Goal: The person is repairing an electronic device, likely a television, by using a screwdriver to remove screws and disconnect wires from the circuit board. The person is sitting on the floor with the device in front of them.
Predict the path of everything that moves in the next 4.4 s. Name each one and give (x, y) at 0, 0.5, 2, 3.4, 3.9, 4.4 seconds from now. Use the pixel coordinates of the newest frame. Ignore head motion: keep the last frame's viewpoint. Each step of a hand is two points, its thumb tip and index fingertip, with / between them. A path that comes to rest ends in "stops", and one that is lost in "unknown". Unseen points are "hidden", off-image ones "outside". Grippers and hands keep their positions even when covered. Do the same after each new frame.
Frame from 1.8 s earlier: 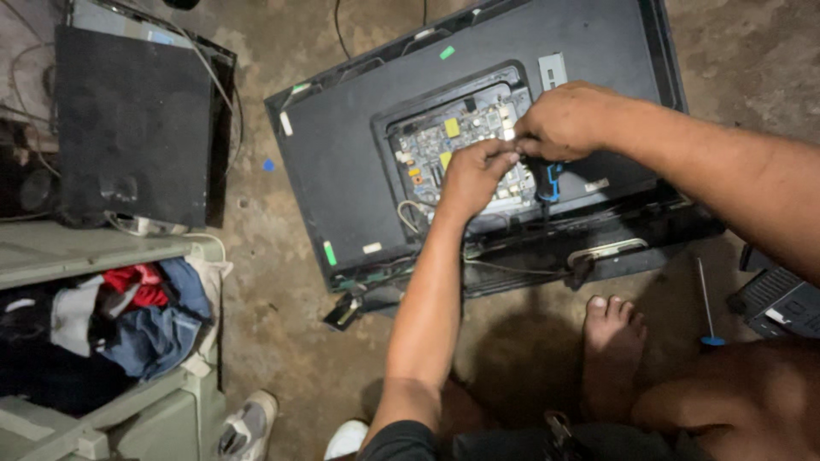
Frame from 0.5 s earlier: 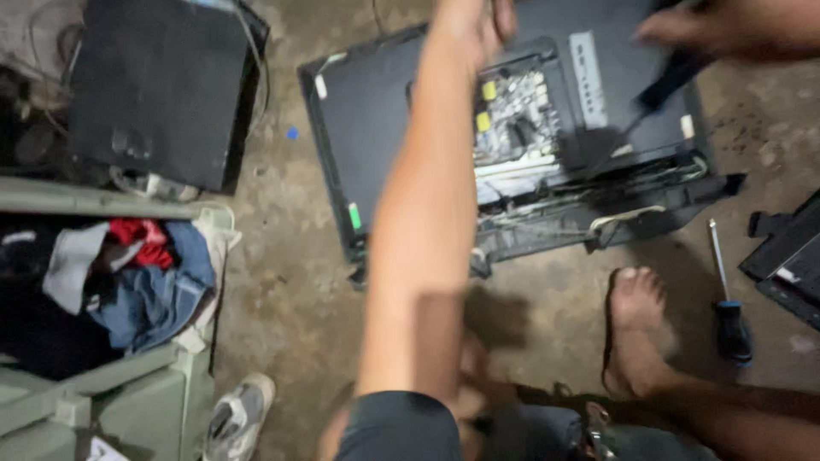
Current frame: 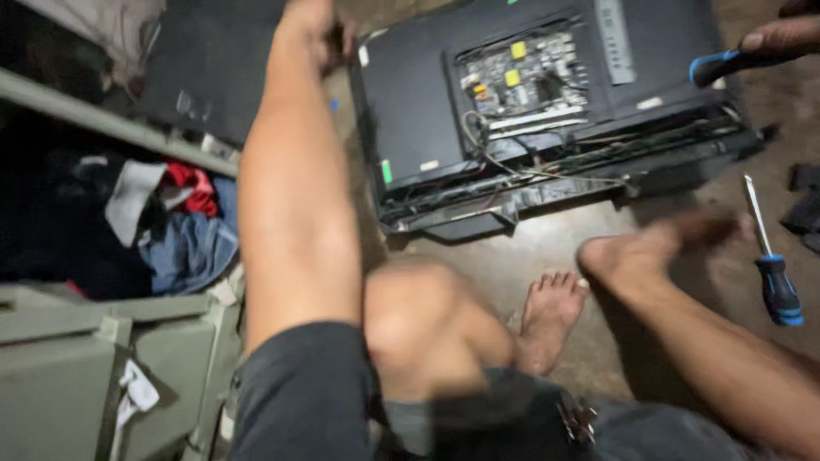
blue and black screwdriver: hidden hidden (582, 147) (557, 105) (562, 95) (576, 97)
thin grey looped cable: (487, 154) (487, 154) (491, 164) (477, 166) stops
left hand: (357, 11)/(365, 19) (424, 91)/(419, 96) (478, 140)/(474, 144) (485, 124)/(475, 136) stops

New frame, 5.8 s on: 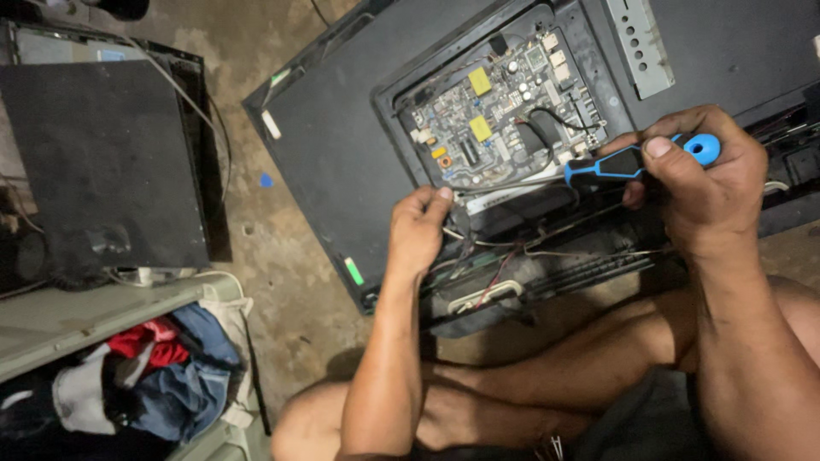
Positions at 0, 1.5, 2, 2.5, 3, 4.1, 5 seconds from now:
blue and black screwdriver: (592, 172) (593, 253) (566, 271) (586, 269) (589, 271) (536, 320) (544, 213)
thin grey looped cable: (455, 234) (457, 236) (471, 248) (469, 240) (455, 244) (481, 249) (480, 248)
left hand: (447, 191)/(449, 209) (453, 208)/(446, 218) (480, 234)/(453, 247) (476, 224)/(468, 245) (446, 230)/(444, 240) (465, 228)/(455, 235) (461, 221)/(454, 230)
right hand: (651, 140)/(650, 144) (633, 266)/(675, 234) (600, 298)/(644, 279) (626, 289)/(674, 273) (627, 287)/(669, 271) (561, 365)/(568, 355) (571, 211)/(597, 173)

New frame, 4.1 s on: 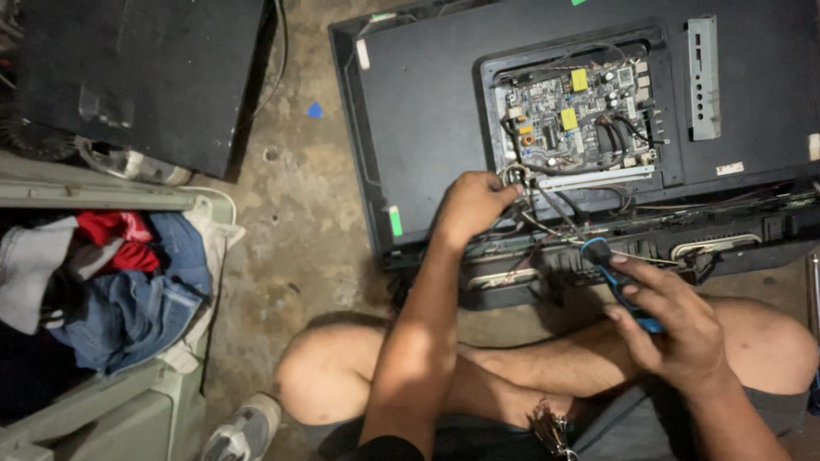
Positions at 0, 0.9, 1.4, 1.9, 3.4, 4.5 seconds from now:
blue and black screwdriver: (602, 259) (648, 158) (577, 193) (621, 211) (673, 240) (672, 242)
thin grey looped cable: (525, 214) (527, 211) (525, 209) (529, 213) (523, 203) (518, 193)
left hand: (520, 190)/(501, 198) (522, 180)/(504, 192) (520, 177)/(502, 189) (526, 180)/(504, 168) (523, 160)/(517, 167) (524, 147)/(517, 148)
right hand: (611, 304)/(634, 285) (683, 153)/(706, 131) (603, 239)/(603, 207) (634, 242)/(660, 203) (691, 285)/(733, 263) (687, 283)/(734, 263)

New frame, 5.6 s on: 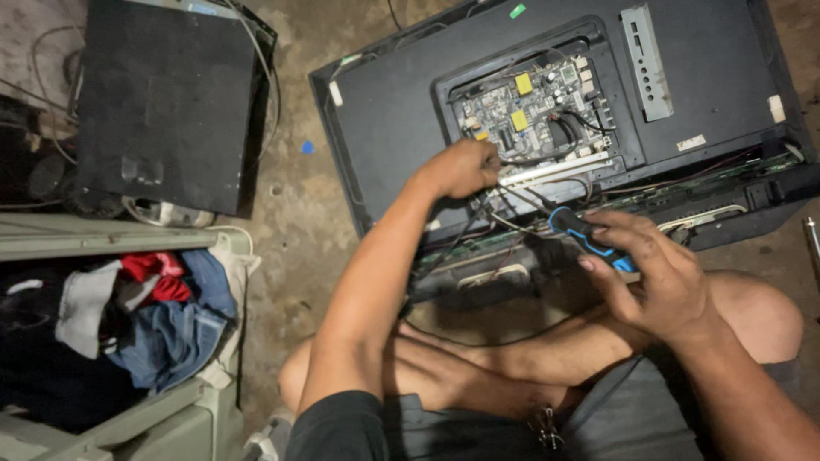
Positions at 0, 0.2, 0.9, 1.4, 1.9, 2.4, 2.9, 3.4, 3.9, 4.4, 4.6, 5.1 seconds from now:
blue and black screwdriver: (569, 224) (556, 228) (563, 194) (523, 174) (520, 149) (512, 135) (494, 147) (485, 144) (490, 154) (496, 151) (506, 149) (505, 159)
left hand: (493, 176)/(490, 169) (494, 176)/(490, 170) (492, 175)/(492, 168) (492, 179)/(501, 166) (496, 174)/(503, 167) (508, 172)/(504, 167) (513, 168)/(497, 169) (502, 168)/(489, 170) (510, 171)/(495, 164) (509, 187)/(500, 167) (491, 166)/(490, 157) (471, 140)/(467, 139)
right hand: (582, 259)/(602, 230) (571, 266)/(587, 239) (584, 220)/(594, 186) (518, 192)/(534, 162) (503, 164)/(550, 148) (515, 154)/(532, 122) (481, 164)/(478, 111) (461, 171)/(473, 95) (478, 178)/(479, 108) (489, 173)/(487, 124) (501, 163)/(515, 118) (547, 178)/(509, 140)

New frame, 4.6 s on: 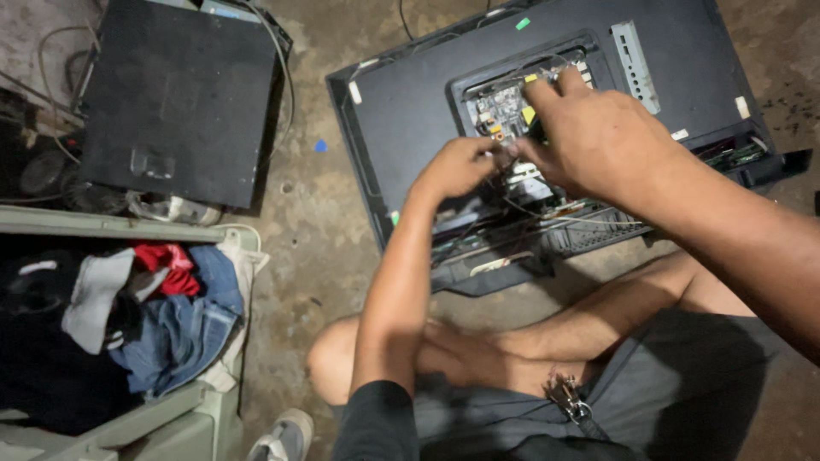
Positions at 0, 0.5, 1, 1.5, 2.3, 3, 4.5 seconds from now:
blue and black screwdriver: (534, 132) (531, 143) (566, 148) (567, 151) (554, 158) (600, 150) hidden
left hand: (504, 160)/(501, 153) (482, 138)/(476, 138) (490, 152)/(487, 146) (502, 168)/(491, 161) (504, 168)/(499, 159) (499, 143)/(493, 156) (495, 136)/(496, 151)
right hand: (530, 145)/(543, 104) (571, 160)/(535, 126) (615, 161)/(582, 133) (600, 168)/(581, 138) (607, 190)/(560, 165) (624, 162)/(628, 127) (690, 194)/(698, 187)

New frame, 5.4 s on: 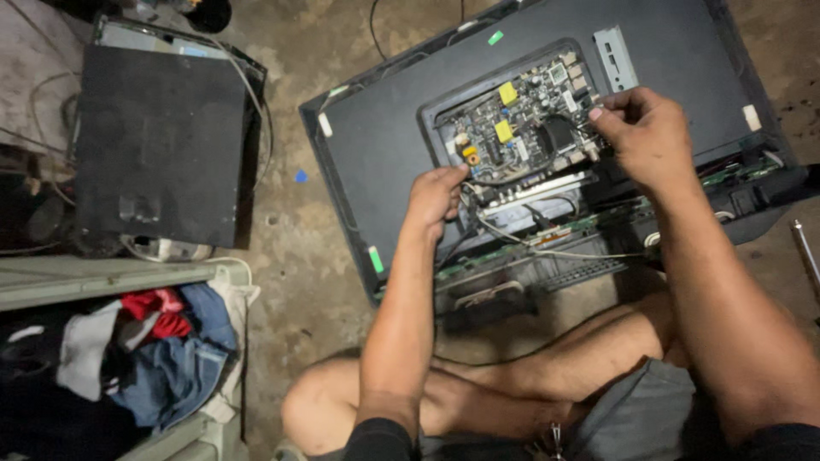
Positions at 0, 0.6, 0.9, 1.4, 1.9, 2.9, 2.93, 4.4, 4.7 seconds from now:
circuit board with yellow transformers: (527, 128) (525, 132) (524, 136) (524, 144) (523, 143) (525, 151) (526, 152) (528, 169) (527, 164)
thin grey looped cable: (484, 224) (485, 231) (485, 234) (482, 241) (483, 239) (481, 244) (480, 243) (489, 258) (496, 251)
left hand: (465, 168)/(461, 182) (471, 184)/(469, 186) (468, 207)/(462, 200) (463, 207)/(457, 200) (477, 217)/(469, 198) (472, 205)/(458, 203) (472, 205)/(459, 203) (480, 225)/(474, 225) (476, 218)/(478, 213)
right hand: (595, 115)/(604, 110) (600, 130)/(600, 123) (599, 132)/(596, 128) (593, 132)/(589, 130) (594, 131)/(589, 131) (602, 131)/(593, 133) (603, 131)/(595, 133) (597, 143)/(592, 139) (599, 146)/(597, 146)

